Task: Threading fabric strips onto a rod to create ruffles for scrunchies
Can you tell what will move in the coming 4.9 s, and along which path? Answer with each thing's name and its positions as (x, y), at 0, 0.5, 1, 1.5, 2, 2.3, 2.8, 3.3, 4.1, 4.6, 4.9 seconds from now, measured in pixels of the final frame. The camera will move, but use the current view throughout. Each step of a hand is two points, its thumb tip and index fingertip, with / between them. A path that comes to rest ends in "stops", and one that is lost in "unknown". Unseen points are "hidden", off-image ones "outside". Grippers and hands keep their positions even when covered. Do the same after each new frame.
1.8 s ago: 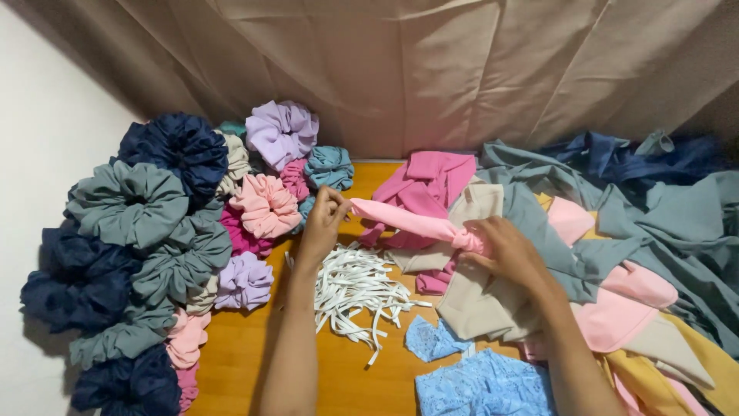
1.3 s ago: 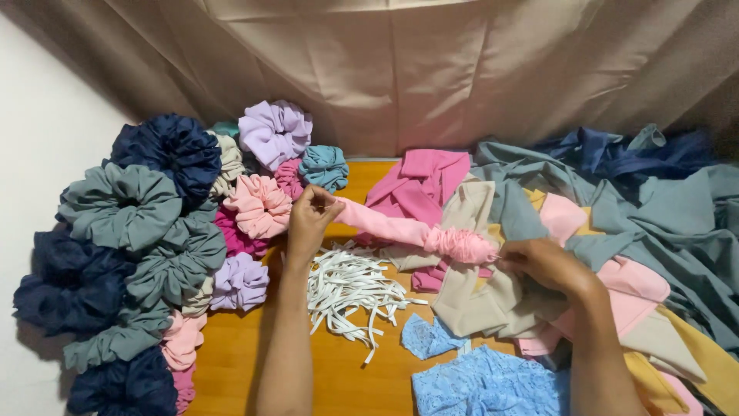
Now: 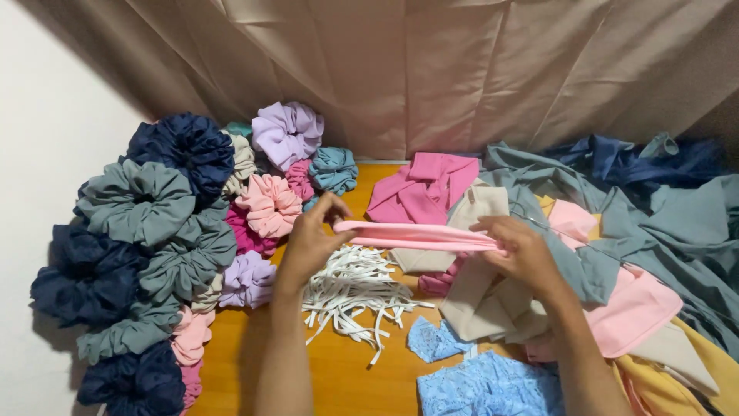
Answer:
light pink fabric tube: (416, 236) (424, 221) (426, 217) (423, 219) (386, 208) (397, 209) (377, 212) (397, 224) (424, 234) (420, 213) (414, 214)
left hand: (358, 236)/(351, 216) (312, 202)/(305, 201) (447, 274)/(464, 243) (341, 216)/(353, 201) (408, 249)/(423, 230) (315, 198)/(319, 192) (401, 254)/(422, 242) (362, 243)/(368, 249) (330, 236)/(345, 244) (320, 212)/(324, 199) (317, 203)/(316, 199)
right hand: (480, 251)/(493, 249) (547, 247)/(556, 239) (464, 272)/(463, 255) (540, 256)/(545, 252) (478, 275)/(470, 262) (519, 257)/(531, 262) (470, 275)/(464, 248) (502, 268)/(495, 264) (586, 258)/(576, 255) (584, 236)/(572, 234) (557, 242)/(558, 244)

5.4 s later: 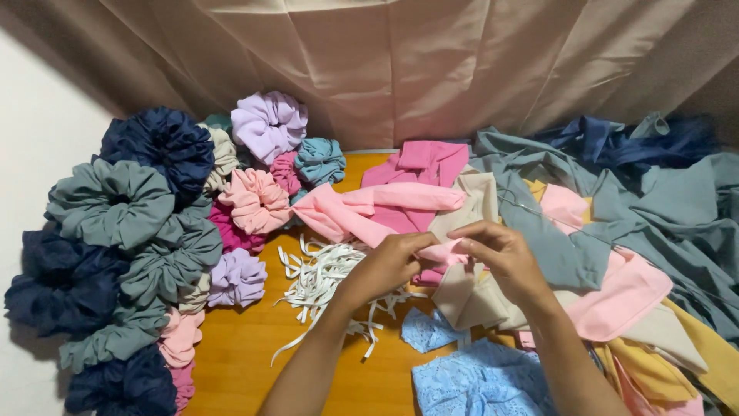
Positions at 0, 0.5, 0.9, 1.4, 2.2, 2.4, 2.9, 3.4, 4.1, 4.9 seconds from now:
white elastic strip: (409, 295) (399, 287) (411, 262) (421, 223) (429, 221) (430, 221) (414, 217) (382, 213) (331, 237) (410, 231)
thin metal rod: (574, 233) (574, 233) (574, 233) (574, 233) (548, 280) (537, 287) (515, 284) (550, 258) (468, 232) (449, 293)
left hand: (420, 266)/(439, 255) (358, 247)/(385, 193) (410, 252)/(409, 256) (421, 232)/(417, 246) (420, 224)/(426, 226) (422, 223)/(427, 224) (412, 217)/(418, 219) (382, 201)/(389, 202) (335, 217)/(340, 222) (410, 217)/(412, 220)
right hand: (459, 240)/(452, 231) (402, 297)/(404, 284) (420, 271)/(419, 265) (520, 209)/(525, 193) (486, 235)/(472, 222) (469, 239)/(456, 228) (455, 250)/(440, 234) (445, 216)/(420, 206) (416, 213)/(393, 199) (406, 215)/(402, 210)

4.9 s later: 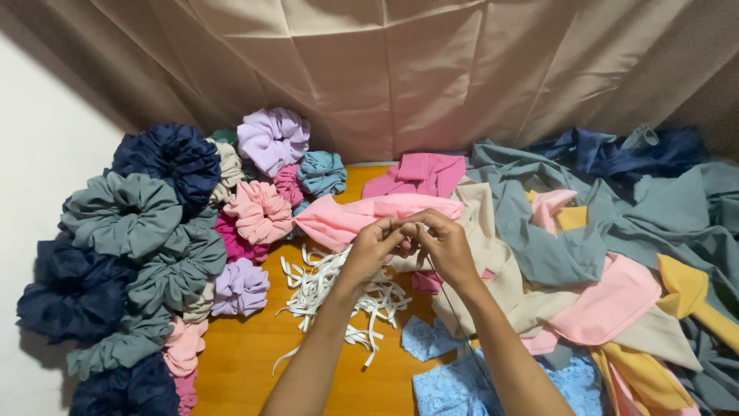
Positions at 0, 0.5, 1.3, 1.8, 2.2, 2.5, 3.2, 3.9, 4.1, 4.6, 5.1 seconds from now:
white elastic strip: (409, 240) (440, 216) (418, 219) (387, 221) (398, 217) (401, 223) (417, 229) (410, 222) (402, 222) (407, 224) (406, 229)
thin metal rod: (447, 300) (458, 308) (434, 303) (436, 314) (437, 315) (438, 319) (440, 320) (442, 310) stops
left hand: (409, 227)/(412, 229) (428, 236)/(429, 226) (411, 221)/(411, 218) (404, 217)/(403, 216) (409, 223)/(410, 223) (413, 228)/(418, 224) (413, 226)/(417, 228) (418, 233)/(406, 221) (412, 228)/(400, 218) (411, 237)/(404, 225) (405, 233)/(393, 233)
right hand: (405, 225)/(401, 220) (434, 208)/(427, 209) (420, 217)/(416, 207) (417, 215)/(409, 209) (418, 227)/(418, 222) (420, 234)/(416, 230) (425, 223)/(418, 219) (416, 223)/(418, 226) (414, 229)/(412, 228) (420, 236)/(418, 229) (412, 227)/(411, 226)

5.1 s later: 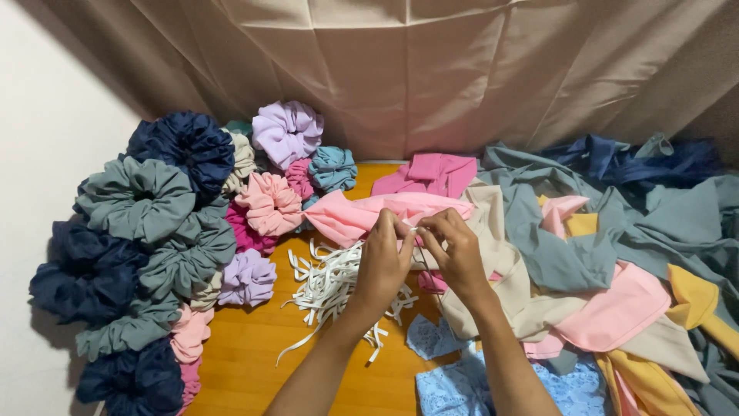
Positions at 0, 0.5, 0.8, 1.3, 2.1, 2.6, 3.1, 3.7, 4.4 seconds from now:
white elastic strip: (415, 230) (427, 231) (429, 224) (429, 223) (436, 221) (436, 227) (443, 222) (441, 218) (437, 233)
thin metal rod: (445, 312) (451, 316) (451, 311) (451, 312) (457, 308) (453, 313) (457, 319) (456, 322) (444, 324)
left hand: (413, 233)/(402, 233) (423, 230)/(407, 229) (428, 223)/(421, 221) (428, 224)/(423, 224) (425, 222)/(421, 223) (433, 225)/(432, 221) (443, 233)/(442, 235) (441, 234)/(440, 235) (425, 223)/(423, 218)
right hand: (421, 228)/(420, 227) (432, 229)/(427, 231) (433, 224)/(430, 226) (433, 226)/(429, 227) (461, 206)/(460, 209) (439, 223)/(437, 218) (450, 203)/(447, 208) (442, 193)/(441, 197) (448, 248)/(442, 242)

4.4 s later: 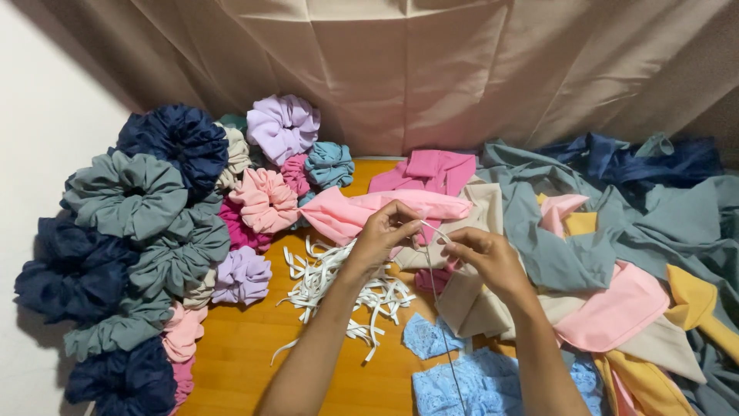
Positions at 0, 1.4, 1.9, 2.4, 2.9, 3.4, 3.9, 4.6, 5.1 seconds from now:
white elastic strip: (435, 231) (430, 299) (421, 302) (407, 294) (416, 263) (623, 224) (462, 268) (472, 297) (474, 291)
thin metal rod: (442, 324) (428, 311) (420, 308) (407, 298) (417, 266) (620, 227) (464, 272) (472, 299) (472, 292)
left hand: (423, 222)/(422, 216) (402, 227)/(400, 219) (384, 207)/(381, 197) (362, 195)/(358, 187) (357, 186)/(342, 155) (416, 242)/(406, 224) (403, 209)/(405, 201) (406, 206)/(398, 198) (435, 225)/(429, 214)
right hand: (447, 247)/(440, 241) (452, 368)/(453, 367) (449, 389)/(439, 363) (443, 384)/(444, 395) (452, 365)/(451, 373) (555, 330)/(552, 324) (522, 363)/(522, 378) (534, 378)/(541, 394) (514, 353)/(514, 360)

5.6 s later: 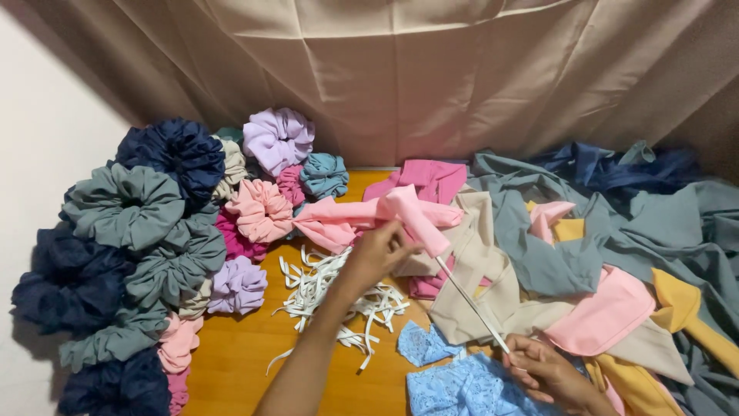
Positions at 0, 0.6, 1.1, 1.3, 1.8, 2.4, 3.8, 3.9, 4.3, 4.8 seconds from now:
light pink fabric tube: (375, 214) (366, 222) (380, 234) (429, 252) (366, 267) (399, 238) (438, 259) (432, 254) (400, 271) (446, 259)
white elastic strip: (471, 303) (493, 293) hidden hidden hidden hidden hidden hidden hidden hidden
thin metal rod: (470, 304) (487, 291) hidden hidden hidden hidden hidden hidden hidden hidden
left hand: (420, 243)/(406, 250) (432, 254)/(429, 252) (492, 306)/(503, 267) (399, 243)/(404, 212) (493, 309)/(501, 305) (432, 266)/(445, 263) (412, 250)/(409, 204) (399, 250)/(396, 221) (466, 292)/(478, 282) (386, 242)/(390, 230)
right hand: (506, 357)/(508, 364) (536, 320)/(551, 336) (517, 318)/(524, 329) (536, 308)/(525, 316) (511, 318)/(509, 326) (517, 308)/(501, 301) (535, 292)/(527, 278) (537, 289)/(530, 280) (514, 299)/(514, 298) (538, 288)/(535, 284)

